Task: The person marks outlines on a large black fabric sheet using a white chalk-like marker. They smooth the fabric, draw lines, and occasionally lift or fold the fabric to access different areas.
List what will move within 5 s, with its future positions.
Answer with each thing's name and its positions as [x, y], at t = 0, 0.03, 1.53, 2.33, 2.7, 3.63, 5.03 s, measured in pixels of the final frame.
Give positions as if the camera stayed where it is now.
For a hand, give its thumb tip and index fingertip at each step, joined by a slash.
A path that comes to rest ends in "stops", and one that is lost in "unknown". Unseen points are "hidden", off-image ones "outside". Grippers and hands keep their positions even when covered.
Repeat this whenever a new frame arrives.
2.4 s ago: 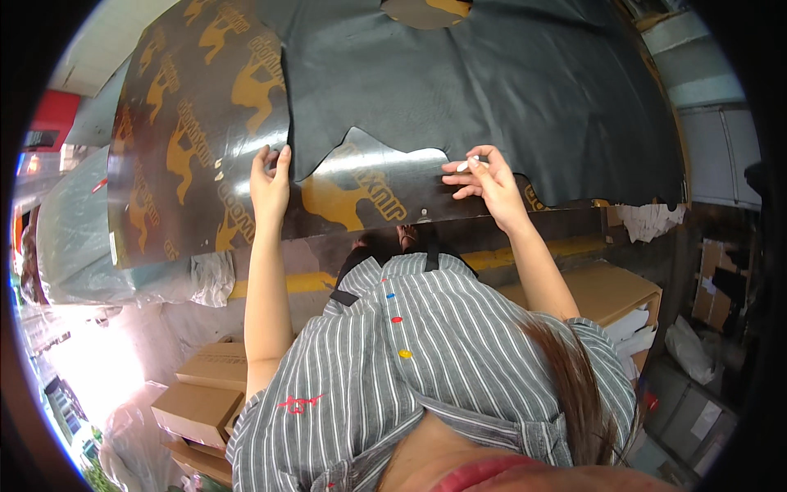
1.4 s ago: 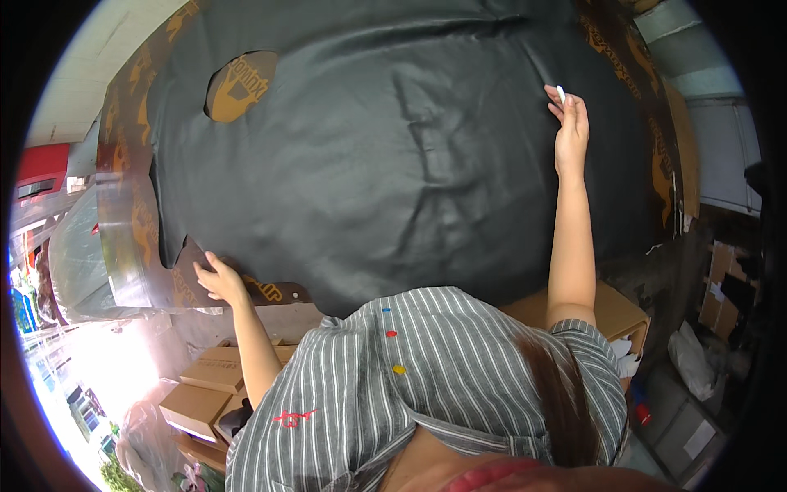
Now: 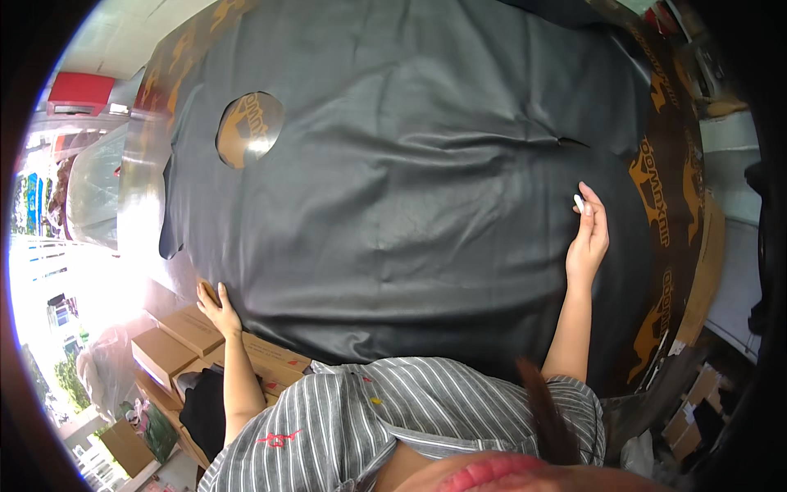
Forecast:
white chalk marker: [579, 203] [583, 202] [314, 110] [256, 257] [252, 250] [230, 192] [312, 189]
left hand: [222, 285]/[202, 282] [222, 285]/[202, 282] [196, 231]/[174, 240] [196, 229]/[174, 237] [199, 227]/[173, 236] [200, 229]/[174, 239] [185, 224]/[166, 230]
right hand: [593, 204]/[581, 190] [593, 203]/[581, 191] [315, 113]/[323, 112] [261, 263]/[266, 259] [253, 255]/[256, 248] [231, 196]/[234, 189] [315, 189]/[320, 187]

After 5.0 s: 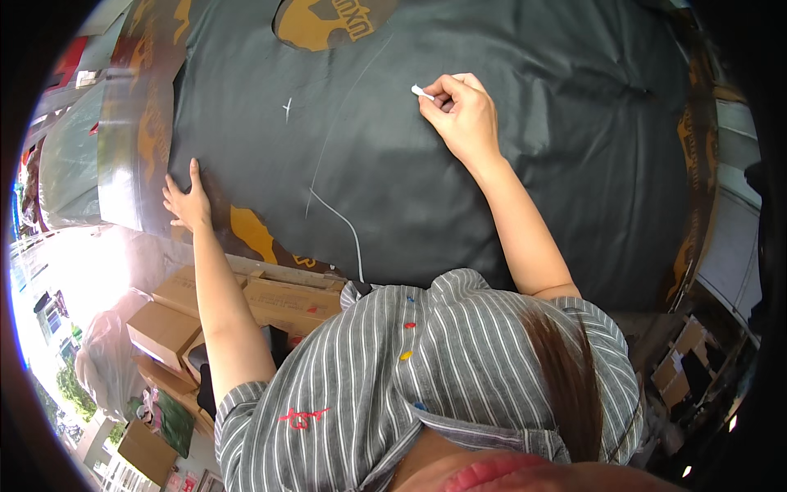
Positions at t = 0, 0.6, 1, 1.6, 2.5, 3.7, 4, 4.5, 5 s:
white chalk marker: [422, 93] [451, 41] [451, 47] [433, 180] [493, 175] [503, 70] [525, 58] [383, 138] [354, 107]
right hand: [427, 93]/[432, 92] [460, 46]/[469, 47] [463, 50]/[472, 50] [440, 187]/[447, 187] [501, 177]/[508, 178] [508, 80]/[508, 79] [531, 62]/[536, 62] [388, 144]/[392, 138] [350, 115]/[357, 110]

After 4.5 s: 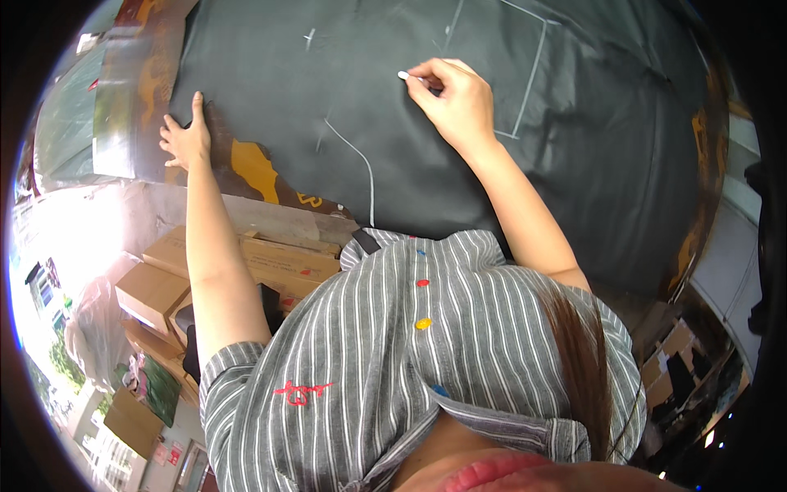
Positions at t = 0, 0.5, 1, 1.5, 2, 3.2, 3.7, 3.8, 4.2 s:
large black leather-like sheet: [492, 74] [492, 74] [492, 74] [461, 125] [474, 68] [488, 117] stops
white chalk marker: [407, 76] [379, 45] [523, 141] [552, 145] [639, 87] [507, 117] [443, 145] [410, 155] [494, 166]
right hand: [412, 83]/[416, 78] [374, 51]/[382, 48] [530, 137]/[532, 136] [561, 158]/[564, 153] [644, 95]/[634, 89] [508, 122]/[515, 125] [442, 150]/[451, 151] [408, 162]/[417, 161] [498, 170]/[504, 170]

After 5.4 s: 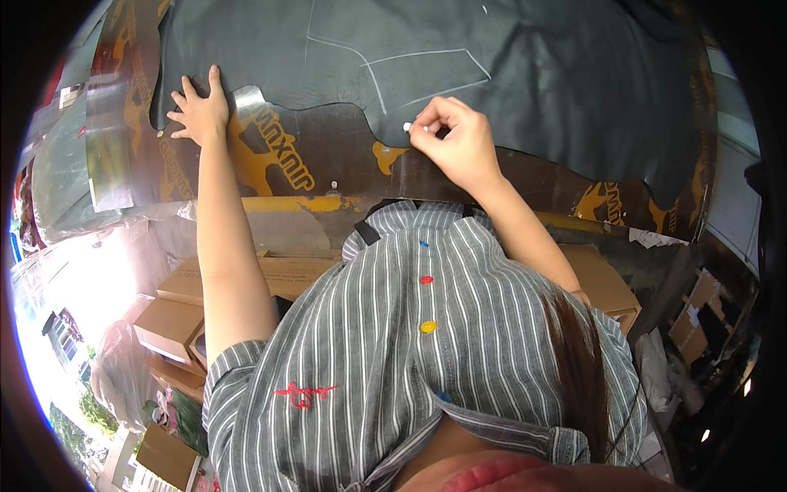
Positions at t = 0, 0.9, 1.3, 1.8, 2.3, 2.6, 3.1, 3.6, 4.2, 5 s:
white chalk marker: [411, 127] [425, 57] [553, 41] [530, 15] [514, 69] [507, 61] [554, 48] [528, 148] [561, 130] [540, 93]
left hand: [216, 67]/[181, 78] [216, 68]/[183, 78] [185, 149]/[174, 157] [438, 291]/[438, 288] [474, 317]/[473, 315] [488, 317]/[485, 314] [486, 274]/[480, 270] [590, 195]/[582, 170] [586, 196]/[576, 174] [585, 196]/[577, 176]
right hand: [415, 123]/[427, 125] [439, 57]/[448, 57] [554, 43]/[557, 45] [537, 13]/[535, 14] [517, 68]/[517, 66] [513, 62]/[509, 60] [561, 55]/[551, 46] [534, 149]/[530, 141] [568, 132]/[564, 125] [548, 94]/[543, 86]

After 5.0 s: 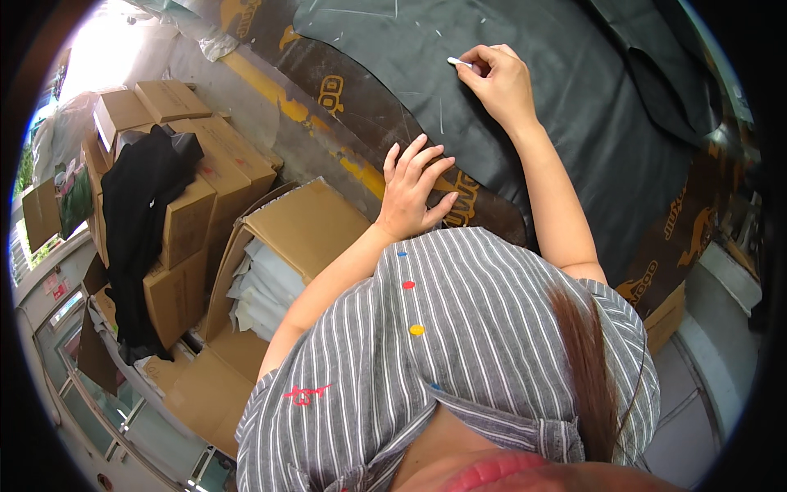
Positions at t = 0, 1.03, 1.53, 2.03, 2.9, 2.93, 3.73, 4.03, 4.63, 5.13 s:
white chalk marker: [457, 63] [486, 96] [467, 159] [537, 120] [542, 113] [555, 110] [596, 173] [615, 234] [560, 197] [654, 255]
left hand: [454, 195]/[451, 162] [454, 193]/[449, 159] [450, 188]/[443, 155] [446, 184]/[441, 150] [447, 187]/[440, 152] [447, 189]/[439, 153] [442, 180]/[435, 141] [509, 239]/[522, 203] [542, 288]/[556, 248] [543, 281]/[551, 245]
right hand: [463, 66]/[467, 62] [487, 99]/[492, 94] [466, 159]/[471, 157] [535, 123]/[539, 124] [533, 110]/[535, 109] [548, 112]/[549, 111] [591, 173]/[594, 172] [612, 228]/[614, 226] [565, 190]/[568, 186] [653, 250]/[654, 241]

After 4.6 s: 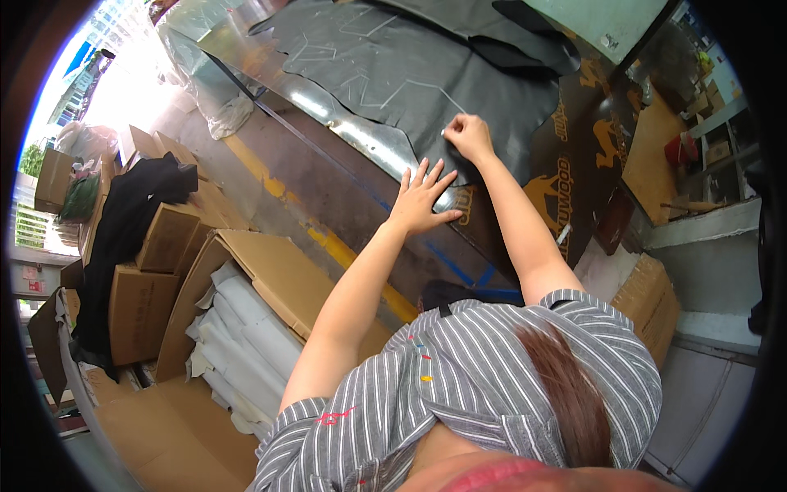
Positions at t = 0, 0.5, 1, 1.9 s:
white chalk marker: [444, 133] [558, 159] [532, 146] [539, 145]
left hand: [462, 217]/[457, 173] [457, 205]/[451, 172] [484, 203]/[460, 183] [551, 195]/[544, 186]
right hand: [449, 132]/[454, 133] [557, 160]/[556, 155] [536, 150]/[535, 145] [643, 172]/[635, 175]

